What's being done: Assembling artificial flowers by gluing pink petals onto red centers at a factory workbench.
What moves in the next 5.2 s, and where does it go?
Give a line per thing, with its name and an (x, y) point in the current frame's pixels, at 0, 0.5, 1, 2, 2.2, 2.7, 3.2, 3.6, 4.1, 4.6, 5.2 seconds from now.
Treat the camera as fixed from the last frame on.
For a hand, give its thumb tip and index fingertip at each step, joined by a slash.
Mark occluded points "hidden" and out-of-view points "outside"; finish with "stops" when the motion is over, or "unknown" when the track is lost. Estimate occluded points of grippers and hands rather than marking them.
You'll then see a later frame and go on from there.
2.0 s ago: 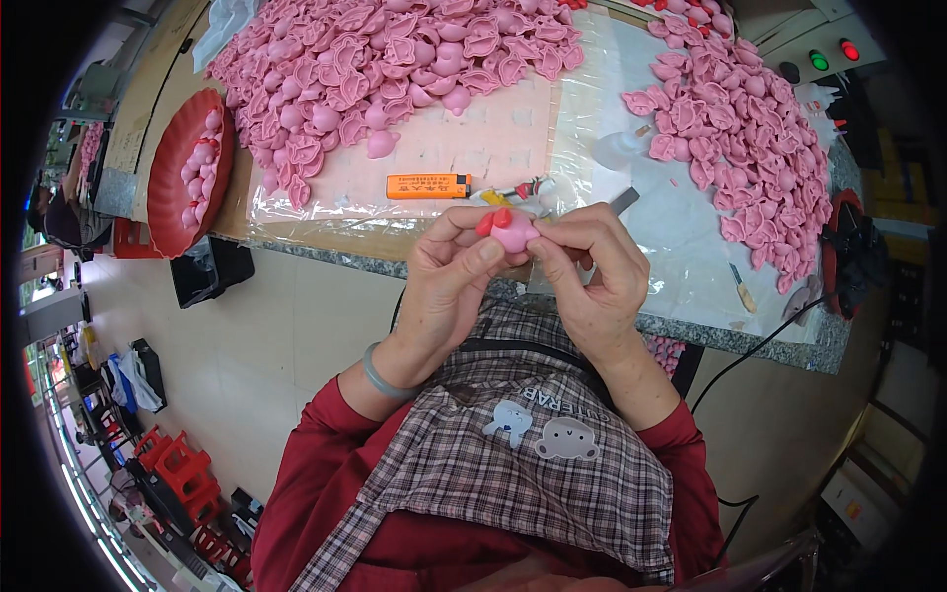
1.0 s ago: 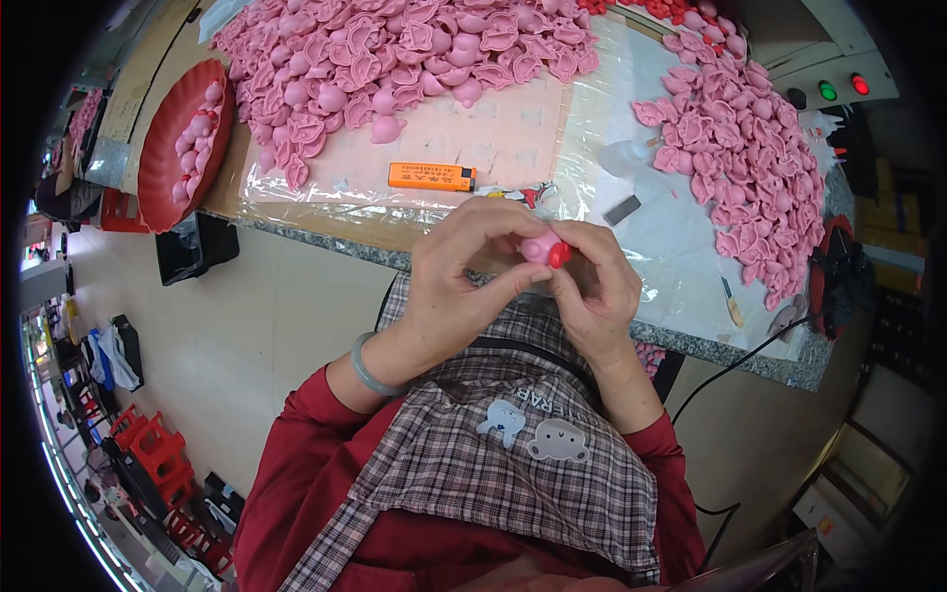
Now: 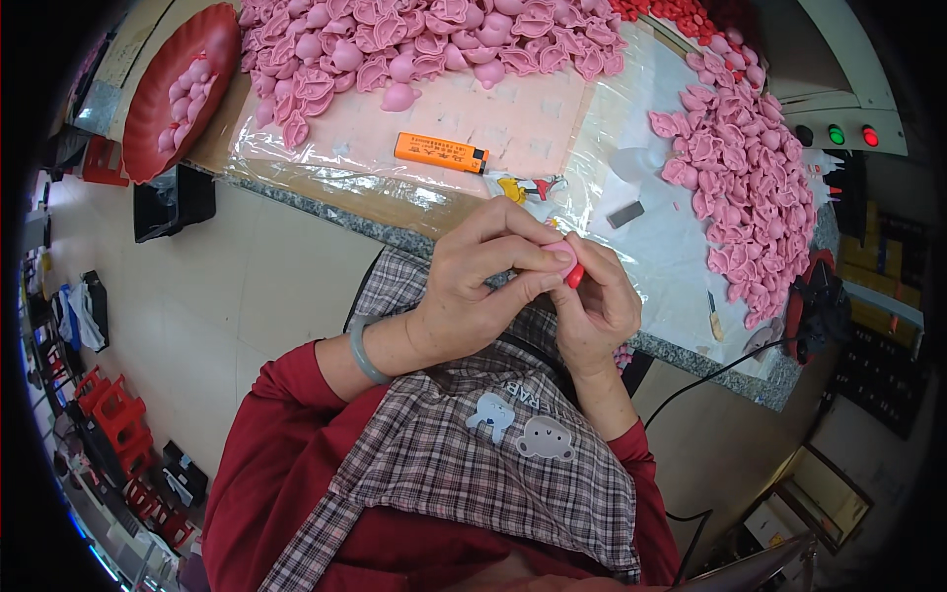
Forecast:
pink plastic bud with red base: (565, 263) (564, 263) (572, 269) (563, 268) (560, 278) (558, 286) (562, 276) (559, 272) (553, 268) (552, 263) (560, 260)
left hand: (555, 280)/(561, 261) (556, 280)/(562, 262) (559, 290)/(564, 265) (556, 287)/(567, 248) (550, 293)/(562, 260) (552, 306)/(563, 273) (555, 290)/(570, 264) (549, 285)/(558, 265) unknown
right hand: (544, 270)/(573, 235) (542, 271)/(572, 237) (545, 277)/(573, 239) (550, 288)/(580, 248) (551, 291)/(576, 263) (552, 296)/(572, 275) (554, 284)/(582, 263) (553, 281)/(571, 260) (548, 279)/(565, 257) (547, 269)/(564, 243) (558, 274)/(578, 240)

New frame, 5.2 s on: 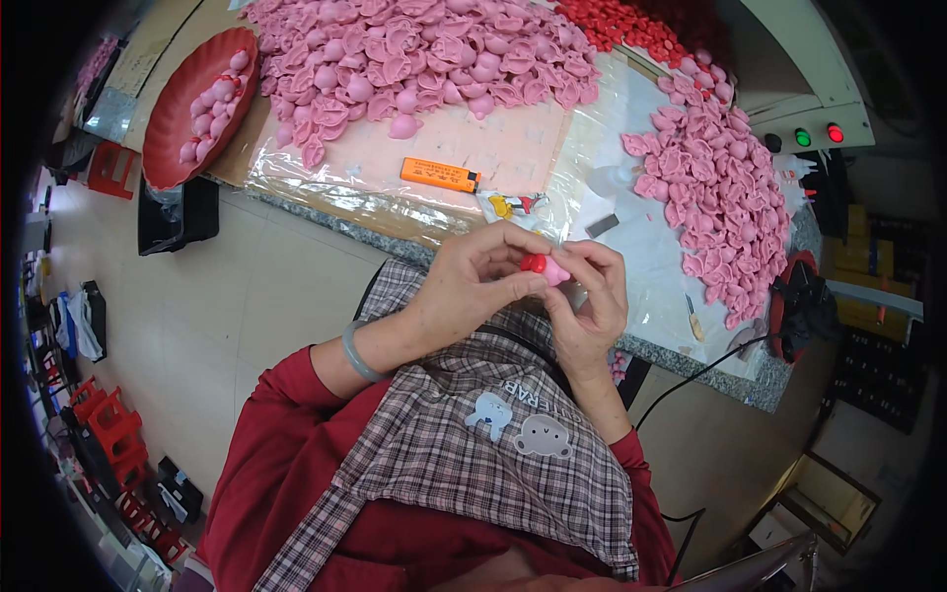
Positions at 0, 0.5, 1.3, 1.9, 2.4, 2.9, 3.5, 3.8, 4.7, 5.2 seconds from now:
pink plastic bud with red base: (546, 268) (519, 252) hidden hidden hidden hidden hidden hidden hidden hidden
pink plastic petal shell: hidden hidden hidden hidden (507, 152) (518, 171) hidden hidden hidden (535, 189)
small red plastic center piece: hidden hidden hidden hidden hidden hidden hidden hidden (652, 5) (649, 133)
left hand: (543, 281)/(546, 250) (523, 256)/(520, 241) (387, 104)/(393, 81) (506, 118)/(518, 105) (510, 154)/(521, 135) (519, 175)/(532, 165) (532, 195)/(547, 183) (531, 202)/(547, 189) (525, 188)/(543, 175) (528, 185)/(538, 170)
right hand: (545, 282)/(560, 251) (522, 264)/(530, 235) (564, 263)/(562, 244) (684, 144)/(685, 126) (615, 59)/(598, 35) (625, 60)/(626, 48) outside outside (658, 6)/outside (659, 135)/(647, 111)

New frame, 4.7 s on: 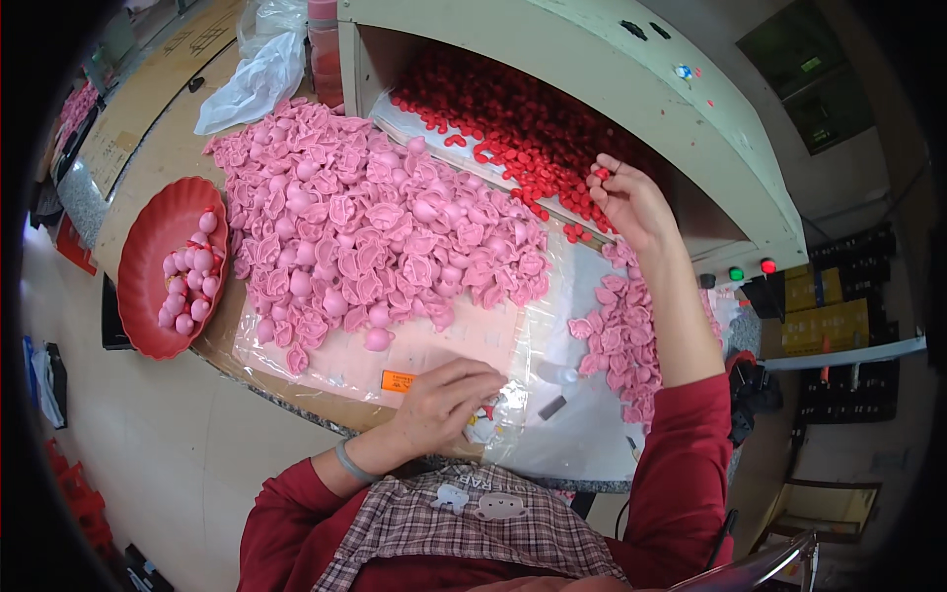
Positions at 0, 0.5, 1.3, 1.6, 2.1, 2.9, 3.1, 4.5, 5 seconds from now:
pink plastic petal shell: hidden (496, 405) (502, 421) (506, 425) (503, 426) (514, 461) (511, 460) (501, 426) (497, 426)
small red plastic center piece: (601, 173) (590, 370) (518, 437) (521, 426) (516, 432) (521, 465) (518, 465) (503, 441) (492, 440)
left hand: (485, 392)/(500, 381) (490, 404)/(497, 388) (500, 432)/(513, 403) (503, 436)/(513, 405) (500, 437)/(504, 414) (505, 460)/(510, 449) (503, 460)/(508, 449) (496, 448)/(503, 401) (483, 444)/(495, 400)
right hand: (607, 175)/(599, 156) (598, 374)/(590, 349) (524, 441)/(526, 425) (522, 437)/(524, 418) (514, 442)/(518, 425) (521, 456)/(525, 448) (517, 457)/(522, 449) (503, 443)/(510, 429) (524, 444)/(541, 419)

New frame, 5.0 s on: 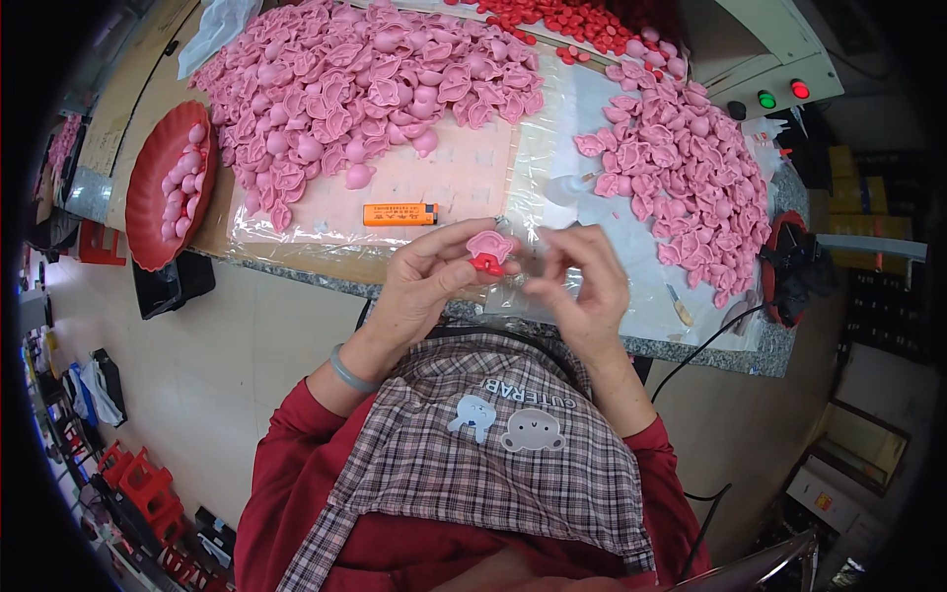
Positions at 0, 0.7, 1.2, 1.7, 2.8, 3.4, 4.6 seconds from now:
pink plastic petal shell: (490, 246) (498, 253) (503, 262) (506, 265) stops
small red plastic center piece: (487, 265) (493, 274) (494, 280) stops
translucent glue bottle: (567, 189) (602, 214) (612, 260) (605, 286) (589, 291) (584, 291) (596, 289)
left hand: (471, 265)/(489, 219) (475, 268)/(498, 221) (478, 278)/(506, 233) (485, 284)/(512, 239) (490, 287)/(512, 242) stops
right hand: (531, 272)/(544, 235) (596, 215)/(603, 185) (600, 270)/(620, 211) (613, 301)/(648, 221) (593, 305)/(625, 234) (572, 305)/(617, 241) (599, 302)/(629, 237)

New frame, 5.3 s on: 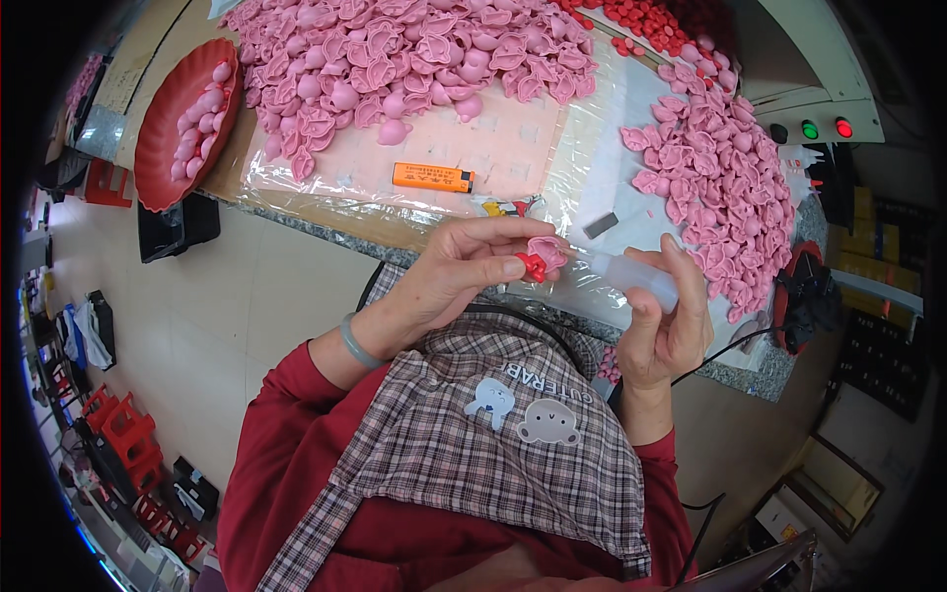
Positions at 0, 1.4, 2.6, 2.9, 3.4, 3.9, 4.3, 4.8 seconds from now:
pink plastic petal shell: (546, 252) (534, 234) stops
small red plastic center piece: (531, 266) (527, 252) stops
left hand: (521, 265)/(552, 229) (519, 262)/(535, 209) (511, 248)/(529, 202) stops
right hand: (635, 290)/(670, 237) (624, 284)/(665, 241) (627, 283)/(670, 241) (631, 291)/(668, 242) (618, 286)/(654, 239) (615, 273)/(661, 233) (631, 292)/(661, 240) (606, 289)/(645, 238)

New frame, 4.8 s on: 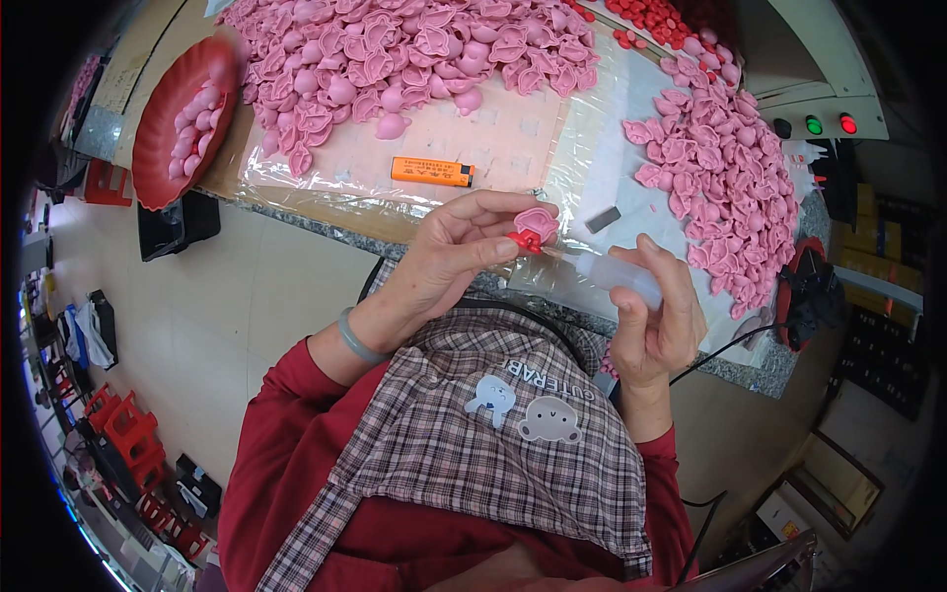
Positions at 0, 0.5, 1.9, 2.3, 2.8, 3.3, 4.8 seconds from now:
pink plastic petal shell: (536, 223) (531, 215) (534, 217) (534, 217) (534, 219) (533, 226) (532, 259)
translucent glue bottle: (623, 278) (651, 269) hidden (642, 263) stops
left hand: (516, 243)/(533, 197) (506, 234)/(529, 188) (507, 234)/(536, 194) (509, 234)/(535, 193) (506, 237)/(534, 193) (499, 232)/(531, 198) (503, 230)/(537, 232)
right hand: (609, 285)/(650, 234) (652, 281)/(677, 232) unknown

